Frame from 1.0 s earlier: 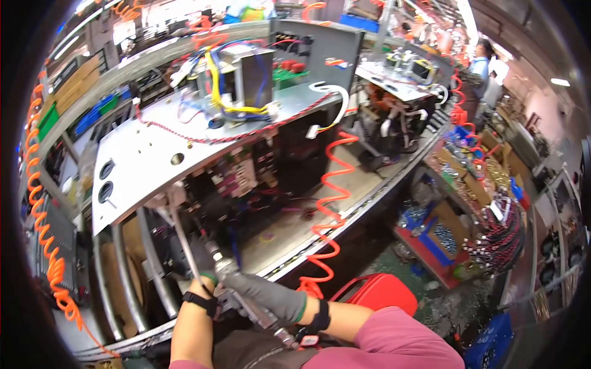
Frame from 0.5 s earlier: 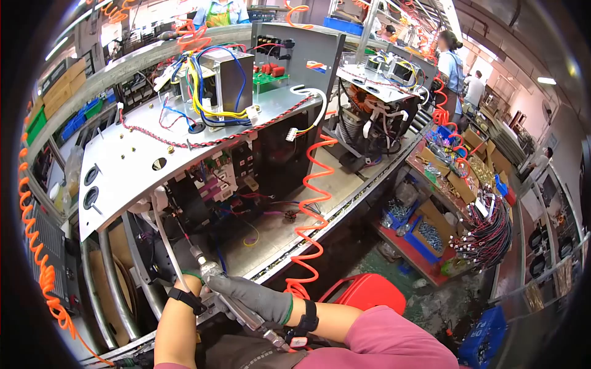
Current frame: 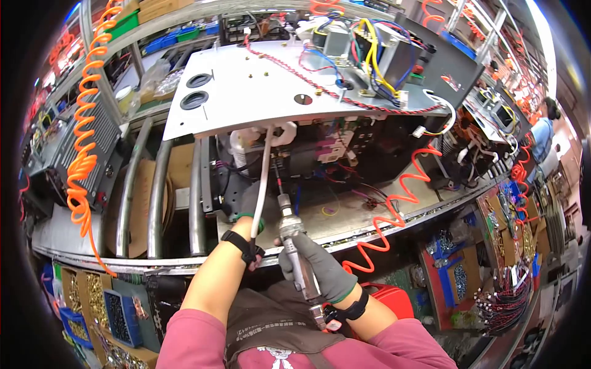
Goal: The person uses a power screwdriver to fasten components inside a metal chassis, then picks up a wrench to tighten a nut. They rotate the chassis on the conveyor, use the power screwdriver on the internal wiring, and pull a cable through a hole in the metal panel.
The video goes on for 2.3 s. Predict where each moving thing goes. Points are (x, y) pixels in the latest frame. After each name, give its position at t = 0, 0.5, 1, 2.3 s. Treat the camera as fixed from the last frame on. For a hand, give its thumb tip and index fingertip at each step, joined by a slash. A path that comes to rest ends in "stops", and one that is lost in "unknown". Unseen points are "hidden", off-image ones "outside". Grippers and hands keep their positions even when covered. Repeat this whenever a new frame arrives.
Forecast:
left hand: (279, 207)/(280, 198) (193, 261)/(188, 248) (122, 351)/(117, 349) (266, 157)/(267, 147)
right hand: (297, 234)/(276, 245) (311, 230)/(281, 239) (313, 226)/(281, 240) (289, 233)/(273, 242)

